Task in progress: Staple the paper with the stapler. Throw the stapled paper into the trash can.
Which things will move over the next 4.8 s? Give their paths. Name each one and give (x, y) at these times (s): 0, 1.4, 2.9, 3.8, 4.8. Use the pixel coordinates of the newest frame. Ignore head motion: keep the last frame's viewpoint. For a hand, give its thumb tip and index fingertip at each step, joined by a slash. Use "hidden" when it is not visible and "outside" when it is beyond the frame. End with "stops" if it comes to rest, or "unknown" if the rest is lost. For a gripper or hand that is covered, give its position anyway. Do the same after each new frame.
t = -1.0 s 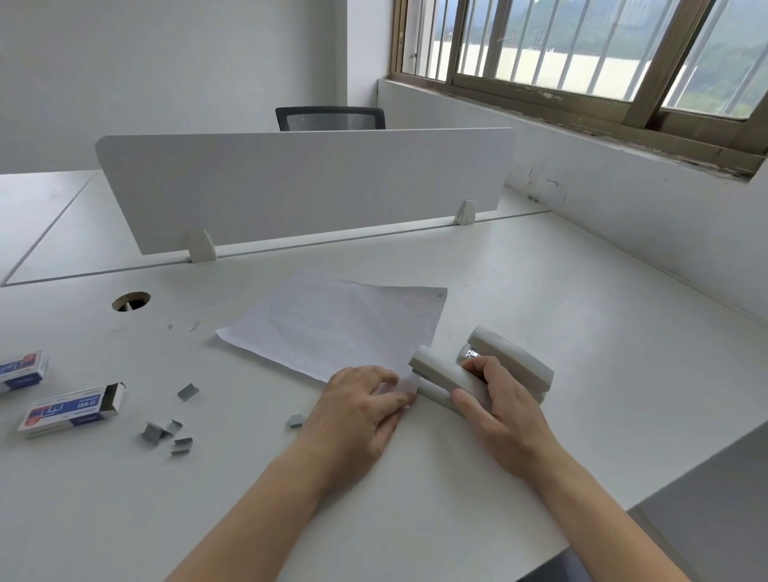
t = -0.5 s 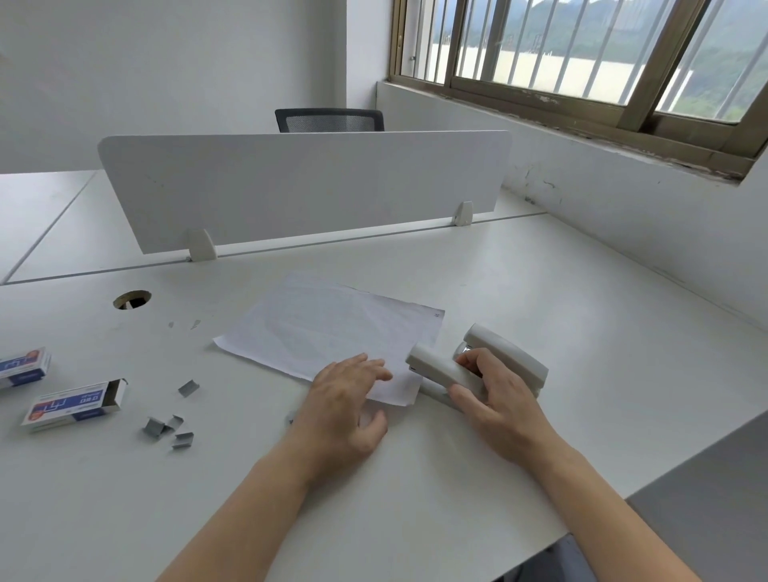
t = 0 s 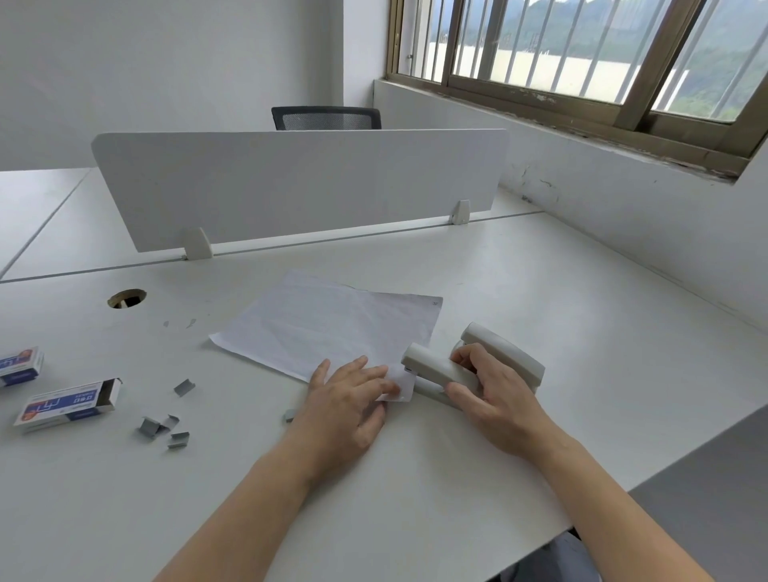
white sheet of paper: (329, 328) (326, 326) (301, 325) (312, 325) (430, 377)
light grey stapler: (443, 373) (445, 385) (457, 345) (448, 354) (448, 354)
left hand: (381, 402)/(398, 389) (361, 400)/(372, 393) (334, 391)/(341, 383) (251, 338)/(248, 347) (367, 371)/(374, 365)
right hand: (451, 383)/(453, 375) (412, 333)/(407, 304) (452, 355)/(466, 339) (425, 371)/(507, 307) (501, 379)/(488, 373)

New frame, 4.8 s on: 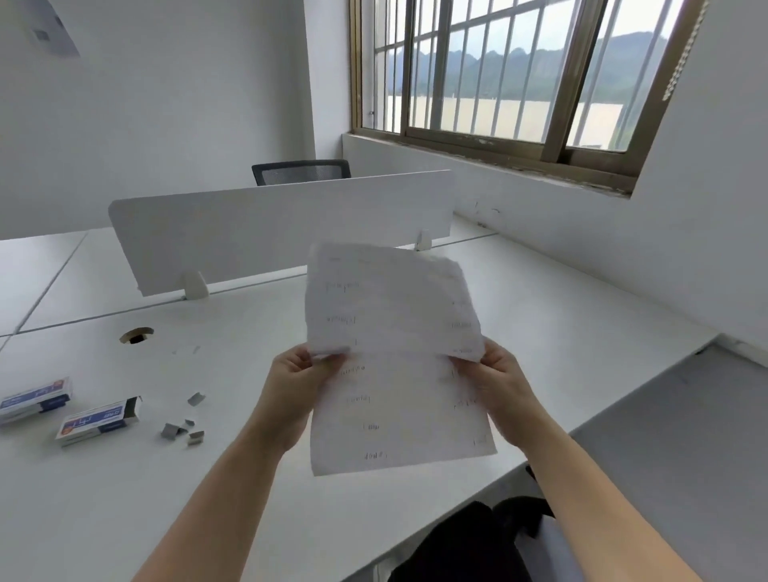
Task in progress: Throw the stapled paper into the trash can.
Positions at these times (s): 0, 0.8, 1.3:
white sheet of paper: (396, 358) (656, 562) (571, 574)
left hand: (348, 356)/(352, 351) (608, 417)/(599, 402) (607, 367)/(595, 372)
right hand: (450, 354)/(440, 351) outside/(710, 570) outside

